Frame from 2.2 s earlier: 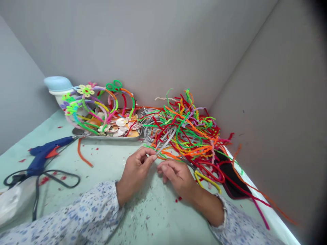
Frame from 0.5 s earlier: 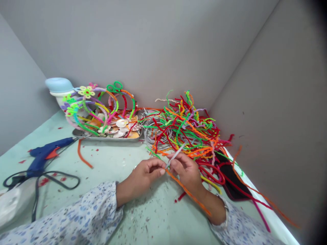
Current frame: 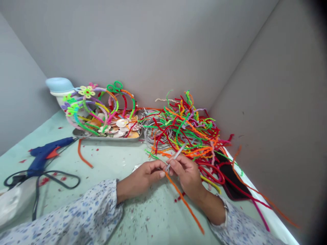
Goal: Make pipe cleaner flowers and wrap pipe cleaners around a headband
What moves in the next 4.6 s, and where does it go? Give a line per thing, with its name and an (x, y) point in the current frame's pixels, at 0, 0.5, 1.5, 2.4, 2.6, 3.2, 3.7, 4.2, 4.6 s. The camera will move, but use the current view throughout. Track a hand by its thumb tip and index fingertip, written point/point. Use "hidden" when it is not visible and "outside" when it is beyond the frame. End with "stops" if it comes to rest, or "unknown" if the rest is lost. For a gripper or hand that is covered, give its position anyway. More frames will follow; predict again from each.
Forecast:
silver headband partly wrapped in green: (172, 160) (172, 163) (172, 163) (172, 165) (172, 165) (172, 165) (172, 167) (173, 167) (173, 162)
orange pipe cleaner: (181, 195) (174, 194) (169, 174) (161, 150) (160, 149) (161, 149) (165, 152) (167, 158) (167, 156)
left hand: (169, 174)/(171, 176) (162, 169)/(164, 168) (165, 168)/(161, 167) (166, 168)/(161, 169) (166, 169)/(161, 171) (166, 167)/(161, 173) (166, 168)/(161, 173) (165, 165)/(162, 172) (164, 160)/(165, 165)
right hand: (171, 160)/(170, 168) (174, 161)/(171, 161) (174, 163)/(171, 166) (174, 163)/(171, 165) (174, 164)/(171, 167) (173, 164)/(170, 167) (174, 166)/(170, 169) (171, 168)/(168, 170) (176, 161)/(172, 163)

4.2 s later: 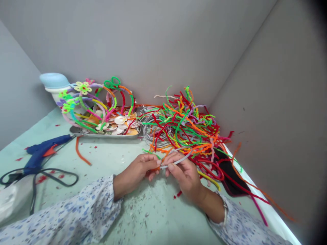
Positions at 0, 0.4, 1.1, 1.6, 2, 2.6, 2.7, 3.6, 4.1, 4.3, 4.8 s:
silver headband partly wrapped in green: (172, 163) (172, 159) (172, 158) stops
orange pipe cleaner: (166, 155) (166, 152) (166, 154) (167, 155) (168, 164) (171, 165) (171, 166) (173, 179) (171, 180) (172, 181) (169, 177)
left hand: (164, 162)/(161, 169) (163, 157)/(164, 162) (164, 162)/(165, 158) (162, 163)/(164, 160) (161, 163)/(163, 164) (162, 162)/(163, 163) (162, 161)/(163, 164) (163, 164)/(165, 165) (163, 163)/(165, 169) (163, 164)/(166, 169) (160, 163)/(161, 163)
right hand: (170, 165)/(167, 167) (175, 158)/(171, 160) (175, 157)/(171, 159) (173, 157)/(169, 159) (175, 156)/(171, 158) (176, 154)/(172, 160) (176, 154)/(172, 160) (176, 154)/(172, 162) (176, 154)/(169, 161) stops

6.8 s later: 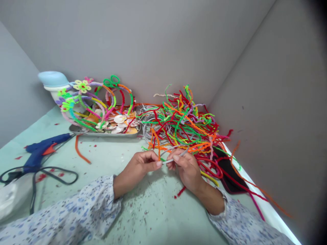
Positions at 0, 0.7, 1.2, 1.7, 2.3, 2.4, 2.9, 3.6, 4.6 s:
orange pipe cleaner: (158, 144) (161, 144) (164, 146) (165, 146) (164, 148) (164, 148) (163, 149) (164, 159) (170, 177)
left hand: (163, 163)/(160, 166) (164, 161)/(161, 168) (164, 161)/(160, 168) (161, 160)/(161, 155) (161, 160)/(163, 156) (161, 160)/(163, 157) (160, 158)/(161, 154) (159, 158)/(160, 160) (162, 160)/(161, 166)

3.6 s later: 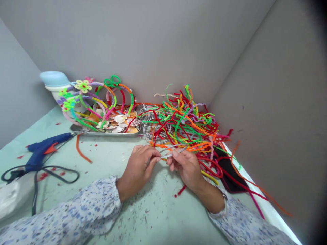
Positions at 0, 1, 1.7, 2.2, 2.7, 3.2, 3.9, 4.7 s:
orange pipe cleaner: (165, 159) (170, 176) (172, 181) (169, 176) (167, 172) (164, 159) (160, 149) (160, 144)
left hand: (159, 158)/(161, 160) (162, 159)/(162, 166) (164, 159)/(161, 169) (166, 166)/(165, 164) (164, 160)/(161, 158) (163, 159)/(158, 160) (163, 158)/(158, 161) (162, 158)/(158, 164)

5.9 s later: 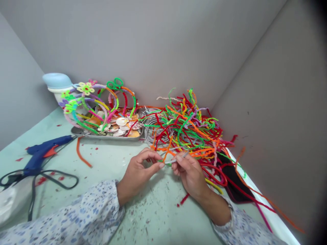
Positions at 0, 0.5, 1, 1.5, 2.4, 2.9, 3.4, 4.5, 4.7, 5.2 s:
orange pipe cleaner: (166, 153) (166, 155) (167, 159) (169, 167) (173, 175) (175, 183) (172, 185) (178, 171) (177, 173) (173, 174)
left hand: (164, 164)/(162, 160) (164, 165)/(166, 161) (163, 164)/(164, 163) (162, 163)/(163, 161) (163, 163)/(165, 168) (165, 167)/(169, 173) (167, 166)/(168, 175) (160, 162)/(158, 169) (160, 163)/(158, 169) (159, 160)/(157, 166)
right hand: (177, 156)/(175, 163) (177, 156)/(174, 164) (175, 157)/(176, 171) (175, 157)/(175, 170) (177, 156)/(177, 167) (177, 156)/(175, 165) (177, 157)/(174, 165) (183, 153)/(177, 157) (177, 157)/(172, 161) (172, 163)/(171, 169)

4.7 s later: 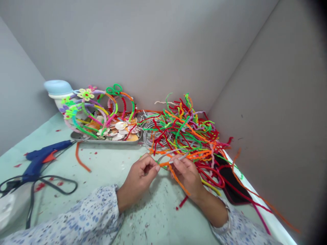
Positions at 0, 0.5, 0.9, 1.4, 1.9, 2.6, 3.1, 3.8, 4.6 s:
orange pipe cleaner: (174, 176) (171, 177) (171, 179) (168, 184) (172, 178) (173, 167) (173, 166) (169, 161) (167, 158)
left hand: (158, 166)/(157, 172) (157, 163)/(155, 170) (156, 163)/(153, 170) (161, 167)/(162, 169) (161, 168)/(163, 170) (161, 168)/(164, 169) (161, 168)/(163, 170) (163, 171)/(166, 172) (159, 168)/(161, 172)
right hand: (175, 160)/(170, 164) (170, 166)/(169, 172) (172, 166)/(171, 158) (168, 170)/(164, 166) (169, 170)/(165, 166) (167, 170)/(167, 170) (168, 171)/(165, 169) (169, 170)/(169, 175) (169, 171)/(167, 170)

